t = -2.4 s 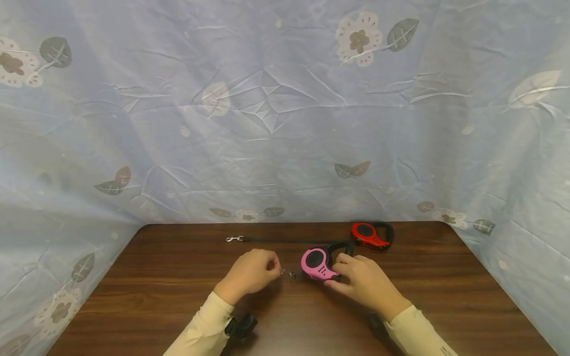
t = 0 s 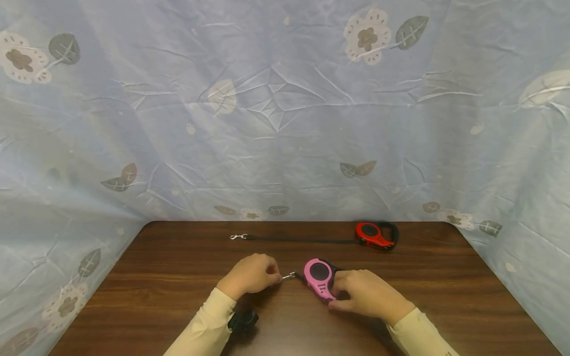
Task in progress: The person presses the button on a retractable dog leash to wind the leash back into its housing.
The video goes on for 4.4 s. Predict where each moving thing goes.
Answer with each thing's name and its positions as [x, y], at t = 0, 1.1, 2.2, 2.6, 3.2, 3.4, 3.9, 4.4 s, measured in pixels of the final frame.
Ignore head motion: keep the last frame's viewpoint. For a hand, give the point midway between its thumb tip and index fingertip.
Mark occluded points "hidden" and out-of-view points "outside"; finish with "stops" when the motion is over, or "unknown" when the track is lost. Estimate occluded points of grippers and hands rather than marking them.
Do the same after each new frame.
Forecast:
red retractable dog leash: [375, 234] [375, 234] [377, 241] [375, 244] [373, 246] [373, 246] [370, 244] [368, 244]
left hand: [279, 275] [263, 238] [250, 247] [251, 253] [252, 253] [250, 252] [247, 258] [247, 265]
right hand: [331, 302] [374, 246] [377, 256] [375, 262] [373, 263] [373, 263] [370, 259] [371, 259]

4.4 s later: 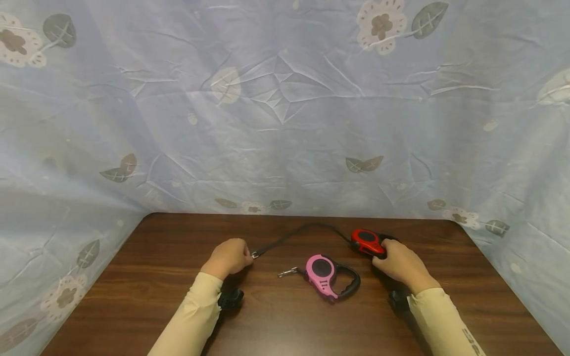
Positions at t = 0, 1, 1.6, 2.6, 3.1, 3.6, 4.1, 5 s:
red retractable dog leash: [372, 242] [368, 241] [367, 243] [373, 246] [371, 243] [370, 227] [388, 202] [396, 197]
left hand: [248, 260] [250, 241] [252, 229] [243, 210] [232, 202] [222, 200] [214, 199] [209, 194]
right hand: [374, 256] [369, 257] [369, 258] [371, 260] [375, 251] [372, 243] [386, 225] [391, 218]

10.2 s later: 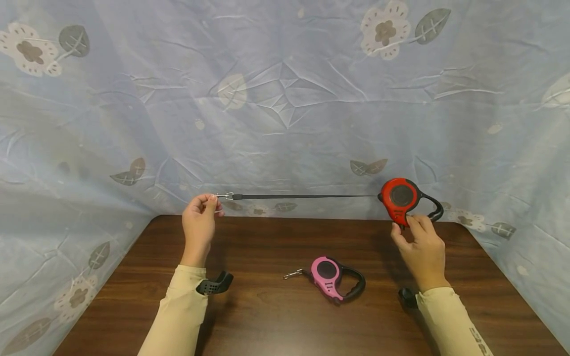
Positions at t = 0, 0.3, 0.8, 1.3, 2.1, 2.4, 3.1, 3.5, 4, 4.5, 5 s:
red retractable dog leash: [406, 201] [406, 202] [403, 203] [398, 204] [393, 205] [391, 206] [386, 208] [385, 207] [382, 207] [376, 209] [373, 210]
left hand: [217, 198] [219, 198] [226, 200] [230, 201] [234, 202] [236, 203] [241, 204] [244, 205] [250, 209] [254, 212] [259, 214]
right hand: [399, 223] [399, 222] [397, 222] [394, 224] [389, 226] [387, 226] [383, 227] [381, 227] [377, 226] [372, 229] [369, 231]

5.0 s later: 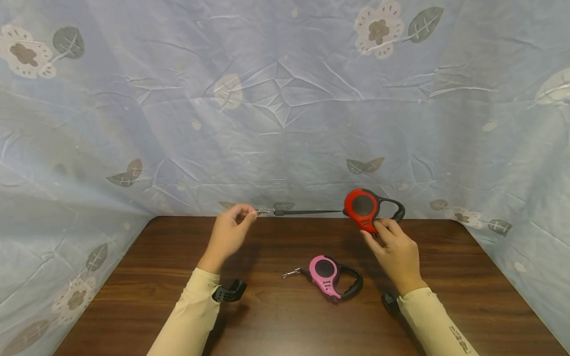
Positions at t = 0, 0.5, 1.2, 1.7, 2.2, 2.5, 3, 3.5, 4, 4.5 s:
red retractable dog leash: [370, 209] [367, 210] [363, 211] [358, 211] [347, 216] [345, 217] [343, 218] [344, 218] [339, 221] [335, 228]
left hand: [256, 214] [258, 214] [266, 216] [275, 221] [281, 225] [283, 226] [285, 227] [286, 229] [290, 238] [293, 240]
right hand: [366, 229] [365, 230] [362, 231] [357, 232] [347, 236] [346, 237] [345, 237] [344, 238] [341, 243] [338, 247]

